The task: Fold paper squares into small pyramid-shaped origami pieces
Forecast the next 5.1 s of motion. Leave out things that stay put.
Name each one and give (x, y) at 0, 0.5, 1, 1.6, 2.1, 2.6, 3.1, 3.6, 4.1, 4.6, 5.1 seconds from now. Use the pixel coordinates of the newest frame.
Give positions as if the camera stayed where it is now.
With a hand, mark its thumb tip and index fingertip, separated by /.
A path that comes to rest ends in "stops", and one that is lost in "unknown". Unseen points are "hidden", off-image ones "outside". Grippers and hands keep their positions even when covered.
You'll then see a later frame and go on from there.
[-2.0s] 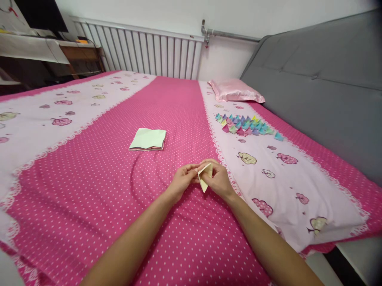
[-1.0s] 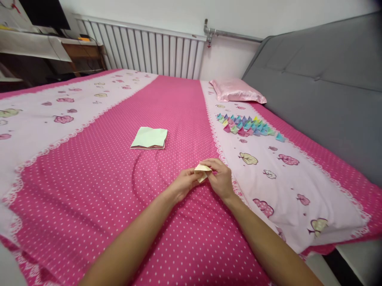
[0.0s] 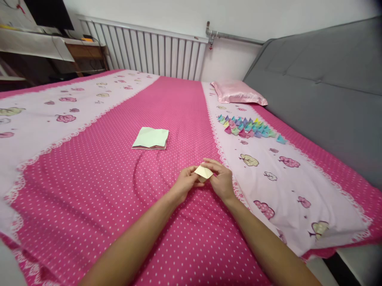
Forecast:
small folded pale yellow paper: (204, 173) (201, 168) (197, 167) (201, 172) (206, 171) (208, 170) (201, 171) stops
left hand: (206, 173)/(207, 171) (200, 173)/(204, 168) (206, 172)/(205, 166) (210, 177)/(208, 175) (209, 179)/(207, 175) (201, 179)/(201, 167) (199, 172)/(203, 172) (198, 174)/(200, 165) unknown
right hand: (207, 172)/(201, 164) (208, 171)/(198, 160) (204, 168)/(199, 159) (203, 170)/(202, 167) (210, 162)/(208, 165) (210, 162)/(208, 164) (200, 163)/(198, 161) (205, 173)/(203, 169) (202, 174)/(201, 167) (206, 175)/(205, 178) (204, 175)/(205, 175)

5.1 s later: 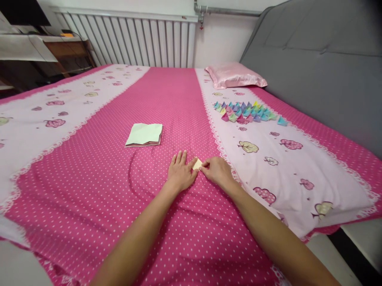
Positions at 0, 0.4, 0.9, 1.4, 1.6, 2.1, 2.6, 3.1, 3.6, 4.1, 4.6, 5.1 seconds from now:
right hand: (201, 167)/(202, 167) (206, 164)/(204, 165) (210, 163)/(204, 161) (205, 167)/(195, 162) (204, 167)/(195, 164) (204, 167)/(199, 163) (203, 165)/(198, 164) (203, 162)/(201, 163) (203, 161)/(200, 159) (200, 162)/(199, 160) (206, 164)/(198, 159) (207, 165)/(198, 158)

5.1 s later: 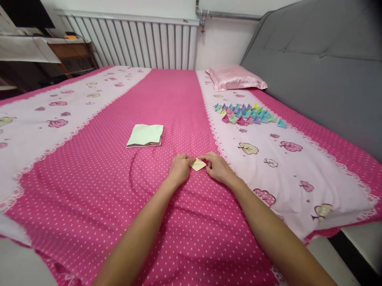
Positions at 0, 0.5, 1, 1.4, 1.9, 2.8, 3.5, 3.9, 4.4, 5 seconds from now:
small folded pale yellow paper: (198, 164) (198, 156) (197, 164) (196, 165) (196, 169) (196, 168) (195, 162) (196, 163) (190, 160) (198, 159)
left hand: (190, 163)/(197, 161) (196, 163)/(198, 160) (192, 165)/(194, 167) (190, 164)/(192, 166) (187, 168)/(192, 168) (196, 169)/(193, 169) (197, 163)/(196, 163) (197, 163)/(197, 163) (195, 160)/(194, 162) (197, 162)/(197, 161)
right hand: (208, 166)/(198, 159) (200, 158)/(198, 161) (199, 165)/(196, 165) (202, 165)/(197, 163) (204, 167)/(198, 167) (197, 170)/(198, 168) (199, 162)/(197, 162) (200, 164)/(199, 163) (209, 158)/(207, 157) (199, 162)/(199, 159)

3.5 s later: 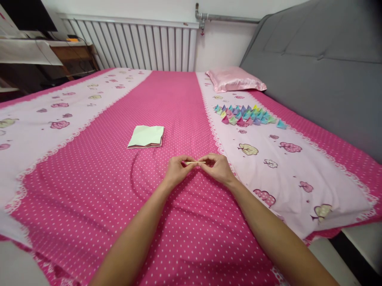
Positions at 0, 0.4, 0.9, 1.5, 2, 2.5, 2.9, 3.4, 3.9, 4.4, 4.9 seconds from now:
small folded pale yellow paper: (196, 163) (196, 164) (191, 160) (198, 160) (198, 163) (201, 164) (202, 165) (199, 161) (199, 163) (200, 161) (207, 158)
left hand: (197, 163)/(196, 163) (198, 163)/(197, 164) (196, 160)/(194, 162) (198, 163)/(198, 162) (197, 165)/(199, 164) (193, 164)/(195, 164) (197, 166)/(199, 166) (194, 159)/(194, 158) (197, 160)/(195, 158) (195, 164)/(199, 159) (188, 162)/(188, 157)
right hand: (199, 163)/(198, 163) (200, 164)/(199, 164) (209, 159)/(207, 158) (199, 163)/(199, 160) (199, 163)/(199, 163) (201, 163)/(201, 166) (203, 156)/(203, 156) (204, 156)/(201, 153) (202, 155)/(199, 155) (197, 167)/(194, 157) (204, 161)/(201, 156)

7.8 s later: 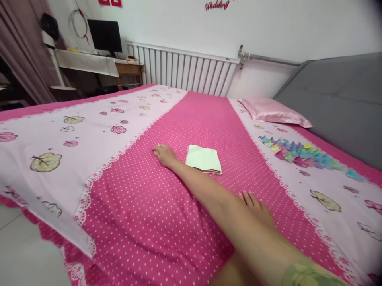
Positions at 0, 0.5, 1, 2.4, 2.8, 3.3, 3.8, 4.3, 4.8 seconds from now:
pale green paper square: (203, 158) (203, 158) (201, 156) (256, 186) (266, 196) (269, 196) stops
left hand: (263, 208)/(261, 199) (272, 217)/(264, 200) unknown

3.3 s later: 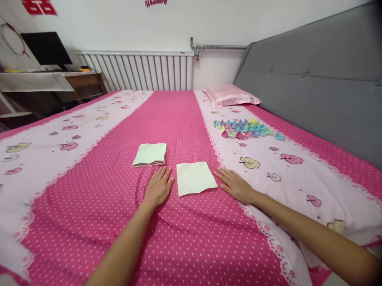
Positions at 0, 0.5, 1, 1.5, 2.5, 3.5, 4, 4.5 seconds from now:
pale green paper square: (195, 178) (195, 178) (195, 178) (195, 178) (195, 178) (195, 178) (200, 178) (205, 193)
left hand: (172, 178)/(170, 169) (108, 178)/(97, 175) (172, 156)/(164, 147) (197, 177)/(191, 166) (196, 175)/(193, 166) (189, 178)/(179, 169) unknown
right hand: (220, 186)/(214, 173) (236, 225)/(222, 198) (247, 262)/(222, 241) (244, 163)/(245, 154) (300, 147)/(311, 140) (203, 174)/(207, 163) (212, 164)/(215, 155) (209, 180)/(206, 172)

